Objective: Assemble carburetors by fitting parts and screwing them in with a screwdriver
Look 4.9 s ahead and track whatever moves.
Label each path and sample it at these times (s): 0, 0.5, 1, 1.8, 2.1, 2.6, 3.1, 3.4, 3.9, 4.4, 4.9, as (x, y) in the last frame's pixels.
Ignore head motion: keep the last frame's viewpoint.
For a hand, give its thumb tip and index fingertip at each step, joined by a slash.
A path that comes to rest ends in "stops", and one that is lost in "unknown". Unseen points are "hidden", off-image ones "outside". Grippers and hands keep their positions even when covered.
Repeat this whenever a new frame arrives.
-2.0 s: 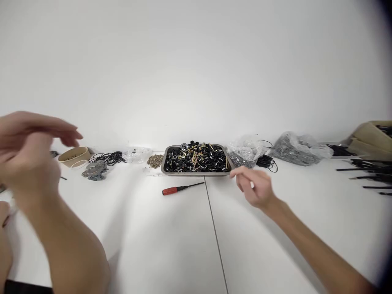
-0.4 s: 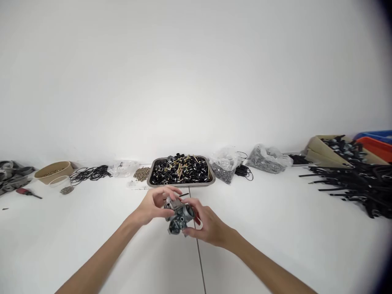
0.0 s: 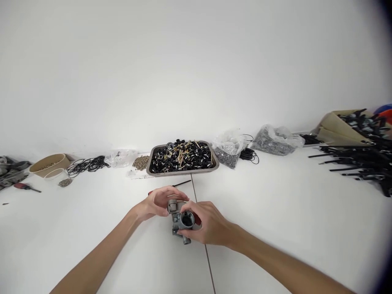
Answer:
red-handled screwdriver: (171, 186) (171, 186) (171, 186) (171, 186) (171, 186) (171, 186) (171, 186) (171, 186) (171, 186) (163, 191) (106, 177)
round brass throttle disc: hidden hidden hidden hidden hidden hidden hidden (190, 147) (194, 188) (198, 191) (197, 191)
left hand: (169, 214)/(179, 195) (166, 205)/(167, 203) (169, 203)/(174, 201) (173, 208)/(180, 198) (174, 208)/(180, 198) (173, 207)/(180, 198) (173, 207)/(180, 199) (174, 207)/(180, 199) (167, 196)/(172, 192) (157, 195)/(155, 191) (95, 172)/(96, 173)
right hand: (180, 232)/(184, 216) (191, 198)/(189, 195) (210, 134)/(207, 137) (212, 156)/(205, 154) (208, 155)/(203, 151) (189, 156)/(184, 154) (192, 152)/(187, 152) (191, 150)/(188, 149) (194, 188)/(193, 185) (199, 192)/(198, 188) (198, 192)/(197, 188)

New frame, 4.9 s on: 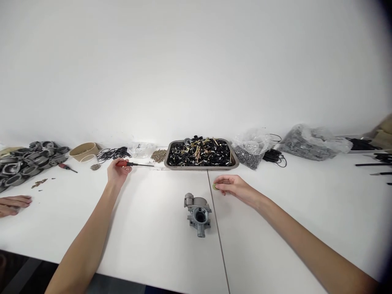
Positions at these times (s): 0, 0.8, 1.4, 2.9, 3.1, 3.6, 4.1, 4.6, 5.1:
red-handled screwdriver: (130, 164) (129, 166) (130, 165) (141, 165) (163, 173) (173, 180) stops
round brass throttle disc: (215, 186) (216, 186) (201, 199) (207, 188) stops
thin brass shaft: hidden hidden hidden hidden hidden hidden (198, 156) (169, 163) (160, 161)
tiny brass screw: hidden hidden hidden (167, 172) (188, 185) (202, 187) (203, 184) stops
left hand: (122, 159)/(122, 160) (121, 163)/(122, 164) (121, 163)/(122, 164) (134, 158)/(135, 161) (154, 164)/(156, 167) (172, 180)/(171, 176) (173, 182)/(172, 179) (170, 170)/(169, 164) (159, 163)/(156, 161)
right hand: (215, 187)/(215, 184) (215, 186)/(215, 184) (203, 196)/(201, 196) (208, 187)/(206, 186) (211, 182)/(208, 182) (206, 146)/(203, 146) (201, 154)/(202, 154) (171, 161)/(175, 162) (193, 144)/(191, 145)

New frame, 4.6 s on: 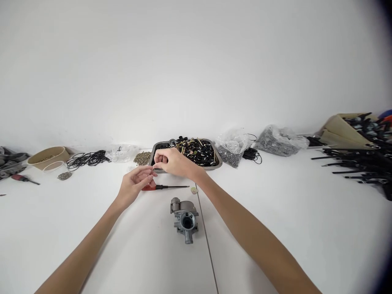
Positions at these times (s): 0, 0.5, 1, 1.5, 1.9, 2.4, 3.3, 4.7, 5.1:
thin brass shaft: (152, 167) (142, 166) (147, 173) stops
black plastic lever cap: hidden hidden hidden hidden hidden hidden (204, 155) (162, 174) (158, 175)
left hand: (153, 175)/(152, 168) (141, 168)/(137, 166) (141, 168)/(138, 170) (144, 171)/(141, 172) (144, 171)/(141, 173) (144, 171)/(141, 173) (143, 171)/(141, 173) (148, 175)/(145, 174) (147, 174)/(144, 173)
right hand: (155, 165)/(158, 166) (177, 146)/(175, 147) (205, 144)/(201, 143) (203, 150)/(198, 148) (200, 146)/(197, 144) (201, 148)/(199, 143) (207, 158)/(203, 155) (165, 175)/(163, 169) (159, 180)/(157, 174)

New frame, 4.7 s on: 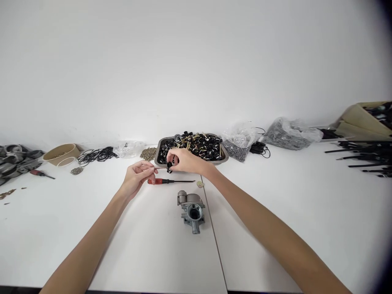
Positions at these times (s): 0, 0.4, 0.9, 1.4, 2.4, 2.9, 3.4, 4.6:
grey metal carburetor body: (192, 211) (192, 211) (192, 211) (192, 211) (192, 211) (192, 215) (189, 221) (191, 221)
thin brass shaft: (158, 168) (157, 168) (156, 168) (161, 182) (174, 215) (180, 220) (192, 225) (194, 226)
black plastic lever cap: (169, 168) (165, 169) (161, 168) (159, 167) (164, 209) (169, 217) (178, 226) (179, 227)
left hand: (155, 169)/(152, 168) (154, 168)/(151, 167) (156, 170)/(156, 163) (162, 174)/(159, 169) (170, 207)/(166, 212) (176, 217)/(169, 222) (177, 229)/(175, 227) (163, 188)/(162, 179)
right hand: (172, 169)/(169, 163) (166, 174)/(164, 168) (162, 173)/(161, 166) (154, 173)/(159, 163) (184, 186)/(179, 194) (188, 182)/(179, 195) (185, 186)/(176, 201) (197, 181)/(197, 178)

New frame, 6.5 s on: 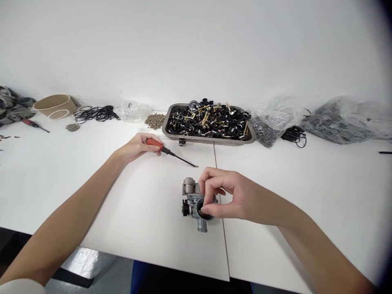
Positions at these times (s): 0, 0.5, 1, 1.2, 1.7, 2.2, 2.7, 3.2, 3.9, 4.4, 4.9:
red-handled screwdriver: (165, 149) (164, 148) (167, 142) (168, 143) (168, 144) (189, 128) hidden hidden (250, 177) hidden hidden
tiny brass screw: (197, 167) (195, 167) (198, 163) (199, 165) (199, 167) (204, 165) (209, 175) (211, 196) (213, 212) (216, 214) (220, 218)
left hand: (160, 150)/(162, 144) (159, 145)/(161, 141) (160, 136)/(160, 134) (161, 138)/(161, 135) (162, 139)/(162, 136) (189, 123)/(182, 117) unknown
right hand: (203, 208)/(212, 210) (206, 176)/(204, 174) (199, 170)/(199, 161) (196, 172)/(196, 164) (198, 169)/(199, 169) (200, 168)/(206, 172) (201, 181)/(208, 179) (203, 240)/(179, 201) (199, 235)/(182, 209) stops

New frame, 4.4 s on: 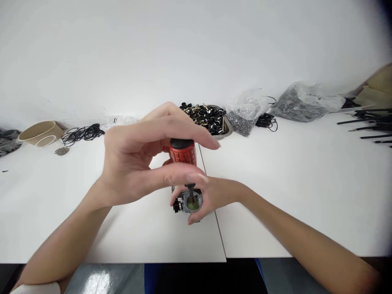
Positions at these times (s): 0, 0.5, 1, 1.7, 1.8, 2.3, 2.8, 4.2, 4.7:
grey metal carburetor body: (189, 200) (189, 199) (189, 200) (189, 201) (189, 200) (191, 199) (178, 221) stops
red-handled screwdriver: (187, 172) (193, 169) (197, 174) (196, 172) (195, 175) (198, 174) (185, 178) (203, 162) (198, 172)
tiny brass screw: (193, 202) (202, 207) (204, 204) (203, 207) (203, 208) (200, 216) (182, 226) hidden hidden
left hand: (204, 177)/(222, 140) (201, 169)/(221, 131) (202, 175)/(224, 141) (216, 181)/(236, 149) (221, 170)/(239, 140) (206, 161)/(233, 125) (197, 162)/(205, 69) unknown
right hand: (190, 227)/(172, 207) (190, 227)/(173, 207) (191, 227)/(174, 207) (190, 226)/(173, 207) (190, 227)/(173, 207) (199, 230)/(172, 198) (217, 85)/(202, 85) (157, 161)/(189, 160) (176, 140)/(220, 155)

